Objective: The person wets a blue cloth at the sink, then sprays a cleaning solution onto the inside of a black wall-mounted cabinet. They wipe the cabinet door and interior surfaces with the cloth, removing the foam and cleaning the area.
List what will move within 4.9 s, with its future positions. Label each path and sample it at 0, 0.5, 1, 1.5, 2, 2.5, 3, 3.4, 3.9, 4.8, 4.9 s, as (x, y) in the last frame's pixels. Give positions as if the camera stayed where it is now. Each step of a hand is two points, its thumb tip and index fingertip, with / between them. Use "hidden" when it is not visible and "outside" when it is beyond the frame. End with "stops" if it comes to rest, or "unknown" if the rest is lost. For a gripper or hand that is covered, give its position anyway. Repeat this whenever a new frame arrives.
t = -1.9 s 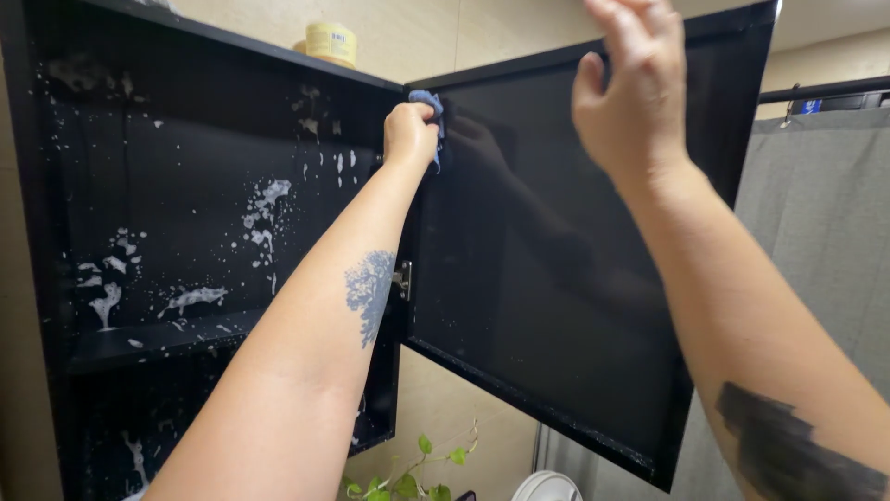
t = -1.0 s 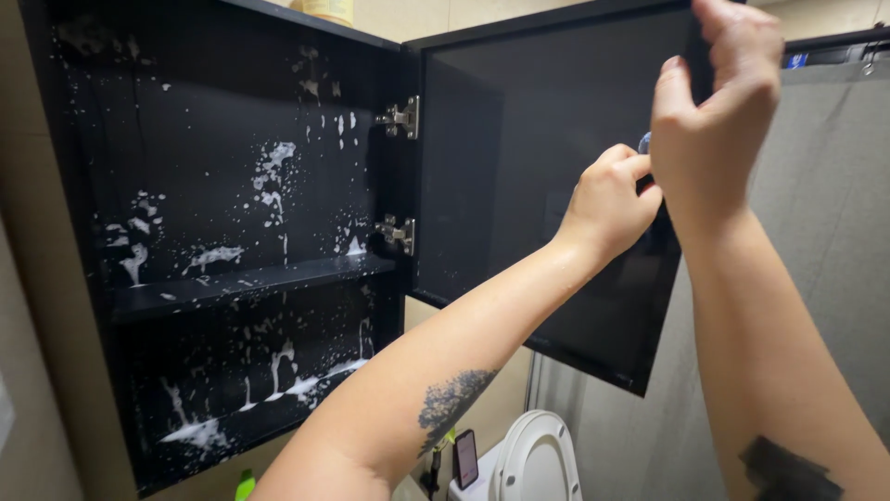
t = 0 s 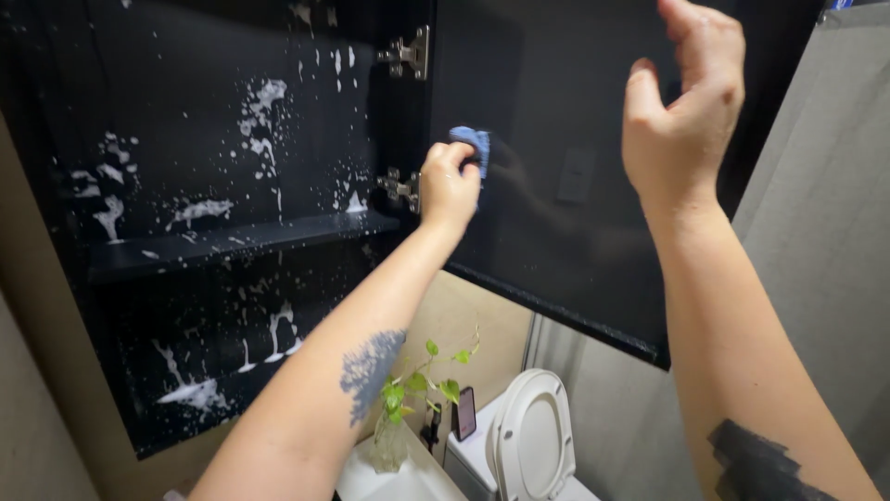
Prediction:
blue cloth: (473, 145) (647, 256) (495, 248) (410, 192) (410, 144) (409, 111) outside (403, 12) outside outside outside
left hand: (469, 164)/(472, 152) (639, 279)/(641, 269) (485, 258)/(490, 250) (412, 200)/(409, 193) (414, 154)/(412, 144) (413, 123)/(413, 115) (415, 12)/(419, 5) (407, 22)/(410, 16) outside outside outside
right hand: (649, 76)/(655, 14) (700, 143)/(709, 83) (632, 167)/(644, 121) (540, 166)/(545, 123) (517, 156)/(521, 108) (508, 165)/(512, 120) (529, 157)/(538, 108) (521, 148)/(530, 95) outside outside outside

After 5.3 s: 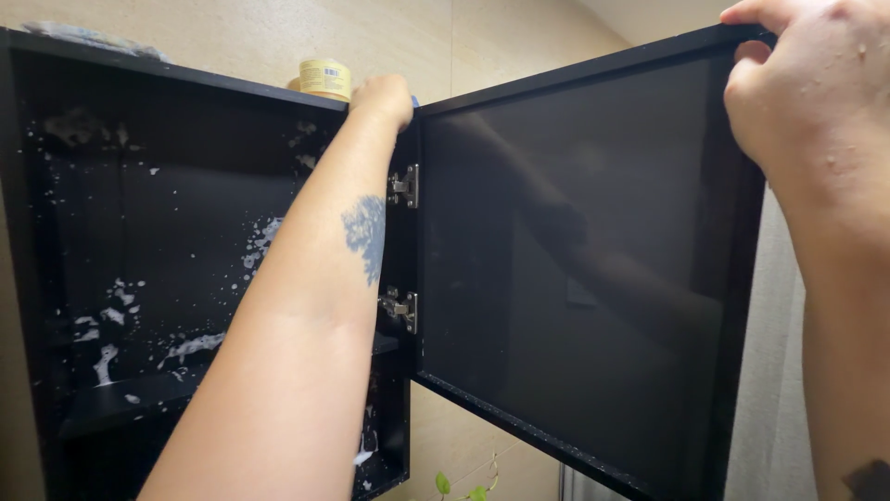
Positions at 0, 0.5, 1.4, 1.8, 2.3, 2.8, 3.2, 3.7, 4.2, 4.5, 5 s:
blue cloth: (414, 102) (432, 100) (469, 96) (495, 88) (533, 78) (602, 62) (678, 54) (758, 37) (750, 27) (750, 34) (658, 60)
black cabinet door: (574, 271) (560, 278) (564, 277) (559, 276) (549, 270) (548, 269) (550, 269) (538, 273) (547, 271) (547, 276) (548, 268)
left hand: (393, 116)/(399, 105) (404, 120)/(407, 106) (445, 108)/(463, 93) (467, 103)/(489, 83) (506, 85)/(530, 73) (593, 64)/(597, 62) (659, 52)/(671, 50) (724, 22)/(760, 15) (694, 34)/(737, 21) (691, 42)/(743, 24) (627, 55)/(653, 49)
right hand: (767, 69)/(733, 43) outside/(630, 4) (586, 29)/(579, 12) outside outside (794, 5)/(758, 15) (771, 36)/(765, 35) (769, 68)/outside (762, 77)/outside (766, 86)/outside (769, 65)/(782, 6)

